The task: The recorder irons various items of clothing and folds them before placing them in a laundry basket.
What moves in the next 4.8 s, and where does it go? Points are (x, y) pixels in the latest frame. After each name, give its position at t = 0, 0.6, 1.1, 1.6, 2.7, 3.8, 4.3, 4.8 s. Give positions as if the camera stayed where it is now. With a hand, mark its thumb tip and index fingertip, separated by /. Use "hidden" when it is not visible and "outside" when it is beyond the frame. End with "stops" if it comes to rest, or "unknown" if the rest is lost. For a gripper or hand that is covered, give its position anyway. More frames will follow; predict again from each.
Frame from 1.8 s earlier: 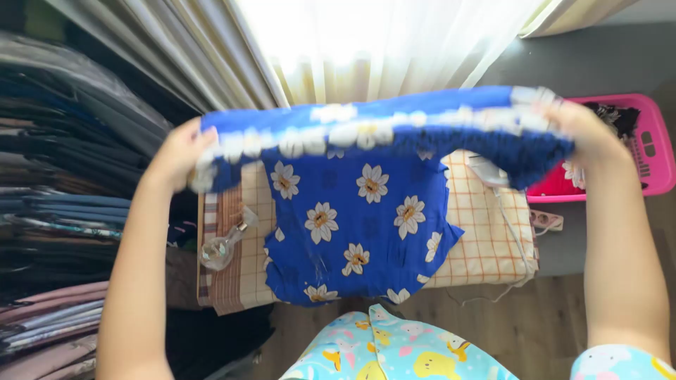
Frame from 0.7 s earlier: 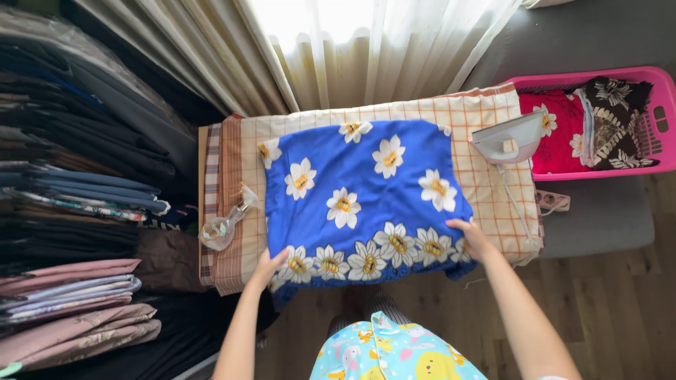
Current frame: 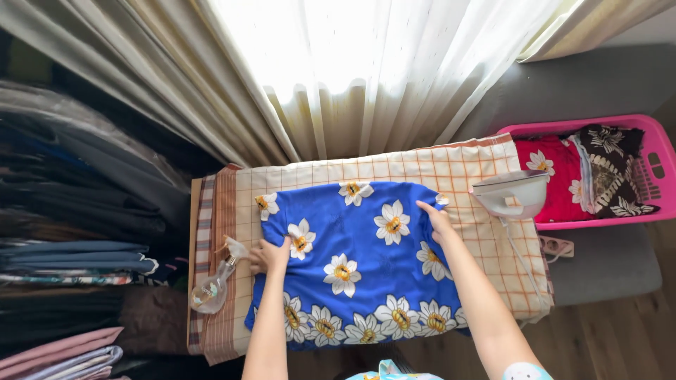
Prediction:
blue floral dress: (357, 264) (375, 238) (371, 140) (367, 244) (370, 242) (368, 235) (369, 242) (370, 247)
white and pink iron: (511, 194) (511, 194) (511, 194) (511, 194) (511, 194) (511, 194) (511, 194) (532, 157)
left hand: (290, 236)/(264, 240) (244, 154)/(242, 145) (75, 193)/(88, 200) (274, 325)/(268, 334) (299, 187)/(292, 183) (275, 153)/(274, 153) (266, 192)/(257, 183) (246, 177)/(248, 176)
right hand: (418, 203)/(418, 201) (507, 131)/(508, 129) (658, 152)/(654, 152) (494, 327)/(487, 322) (408, 170)/(413, 163) (439, 143)/(439, 145) (495, 222)/(519, 217) (529, 175)/(545, 163)

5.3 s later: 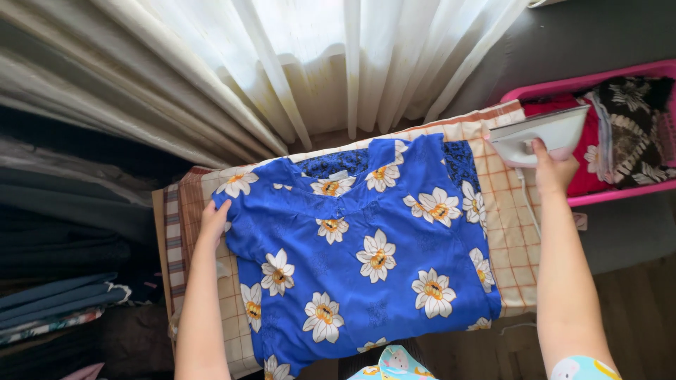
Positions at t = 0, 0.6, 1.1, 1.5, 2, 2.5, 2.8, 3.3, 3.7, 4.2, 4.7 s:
blue floral dress: (361, 259) (360, 258) (348, 247) (361, 247) (362, 251) (360, 246) (365, 248) (367, 249) (369, 251) (363, 253) (357, 253)
white and pink iron: (539, 137) (525, 136) stops
left hand: (230, 199)/(230, 195) (234, 201)/(230, 196) (259, 228)/(256, 209) (235, 195)/(225, 199) (217, 187)/(210, 188) (247, 196)/(230, 190) (251, 195)/(243, 194) (257, 175)/(259, 167) (240, 204)/(239, 197) (246, 208)/(222, 208) (243, 255)/(233, 260)
right hand: (536, 141)/(548, 136) (348, 167)/(348, 159) (288, 188)/(283, 174) (300, 160)/(296, 144) (462, 177)/(474, 177) (435, 160)/(446, 158) (468, 149)/(479, 140) (482, 139)/(486, 144) (472, 174)/(477, 172) (460, 165)/(465, 158) (281, 176)/(275, 157)

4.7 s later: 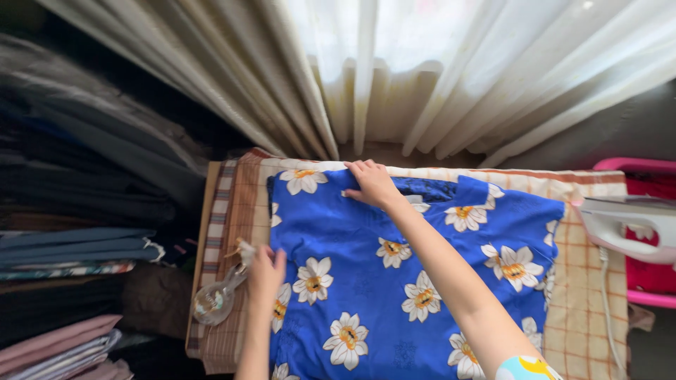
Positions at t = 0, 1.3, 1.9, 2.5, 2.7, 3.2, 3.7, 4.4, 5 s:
blue floral dress: (401, 285) (402, 281) (419, 191) (507, 54) (538, 107) (409, 235) (409, 247) (405, 245) (404, 230)
left hand: (282, 251)/(270, 253) (286, 379)/(285, 363) (171, 101)/(173, 105) outside (200, 57)/(178, 56) (296, 288)/(300, 289) (292, 311)/(289, 310) (310, 188)/(303, 188) (310, 134)/(309, 134)
right hand: (345, 186)/(344, 165) (372, 160)/(376, 156) outside outside outside (512, 316)/(508, 313) (529, 330)/(520, 322) (495, 191)/(515, 184) (500, 148)/(503, 146)

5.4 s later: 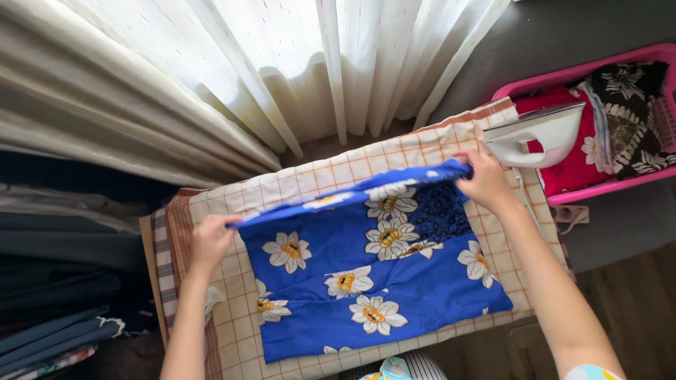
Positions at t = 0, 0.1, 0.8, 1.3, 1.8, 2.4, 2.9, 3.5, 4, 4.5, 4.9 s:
blue floral dress: (370, 264) (378, 275) (380, 285) (380, 289) (378, 284) (374, 282) (371, 281) (369, 275) (370, 280) (375, 282) (373, 289)
left hand: (234, 229)/(239, 219) (241, 255)/(247, 246) (286, 316)/(293, 305) (397, 275)/(398, 248) (388, 252)/(382, 245) (386, 234)/(380, 223) (425, 261)/(422, 259) (413, 267)/(412, 253) (410, 274)/(418, 265) (396, 219)/(386, 212) (345, 242)/(327, 240)
right hand: (457, 179)/(455, 157) (473, 202)/(468, 179) (468, 259)/(456, 249) (449, 270)/(438, 254) (465, 205)/(472, 204) (471, 186)/(477, 191) (446, 229)/(450, 224) (488, 250)/(491, 244) (489, 260)/(493, 252) (448, 194)/(455, 193) (446, 198)/(455, 192)

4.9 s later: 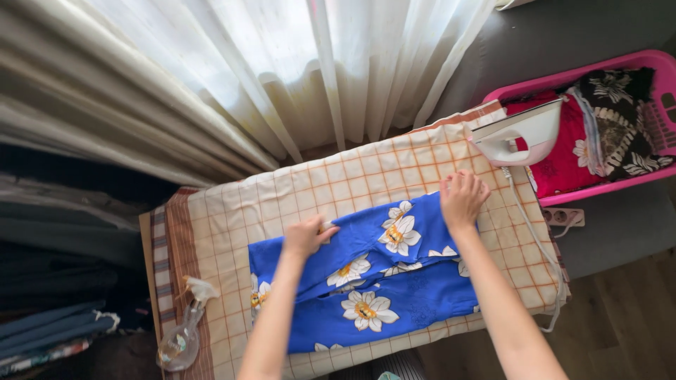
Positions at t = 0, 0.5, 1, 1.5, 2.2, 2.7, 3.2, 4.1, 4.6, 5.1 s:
blue floral dress: (364, 274) (369, 264) (371, 256) (371, 256) (371, 252) (370, 255) (362, 258) (369, 262) (371, 262) (377, 260)
white and pink iron: (518, 135) (518, 135) (518, 135) (518, 135) (518, 135) (393, 163) (342, 238) (331, 248) (301, 257) (257, 270)
left hand: (336, 229)/(319, 227) (263, 247)/(251, 256) (266, 243)/(253, 248) (251, 228)/(247, 235) (263, 243)/(250, 243) (269, 252)/(257, 220) (270, 257)/(253, 224) (258, 247)/(258, 263) (265, 274)/(262, 282) (260, 277)/(258, 281)
right hand: (435, 184)/(444, 178) (365, 285)/(355, 272) (365, 266)/(354, 235) (364, 258)/(351, 245) (503, 151)/(539, 142) (388, 177)/(401, 162) (344, 245)/(357, 229) (329, 252)/(349, 233) (298, 257)/(323, 240) (252, 267)/(275, 249)

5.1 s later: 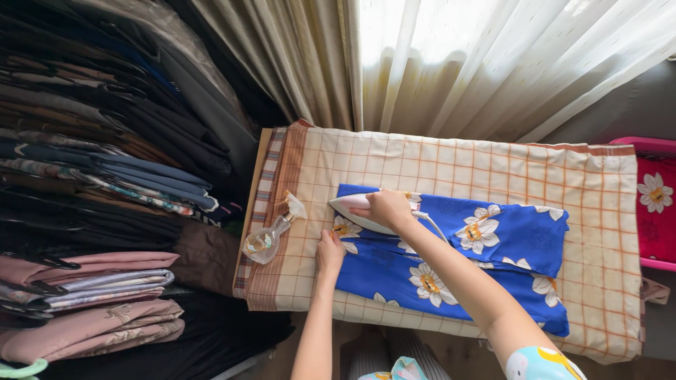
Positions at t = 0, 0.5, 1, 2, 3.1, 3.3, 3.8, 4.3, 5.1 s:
blue floral dress: (449, 256) (431, 256) (434, 257) (446, 253) (447, 252) (456, 249) (508, 251) (489, 253) (501, 255)
white and pink iron: (370, 212) (479, 227) (454, 292) (446, 301) (638, 214) (635, 208) (637, 207) (637, 207) (601, 201)
left hand: (336, 230)/(331, 232) (341, 234)/(337, 227) (339, 230)/(337, 227) (336, 258)/(327, 260) (352, 234)/(345, 228) (364, 234)/(364, 215) (584, 285)/(581, 241) (442, 213)/(423, 205) (452, 286)/(447, 284)
right hand: (351, 213)/(372, 207) (467, 217)/(478, 215) (432, 288)/(451, 292) (425, 309)/(444, 304) (628, 235)/(648, 222) (618, 229)/(649, 221) (588, 261)/(550, 242) (542, 249)/(537, 239) (592, 216)/(603, 208)

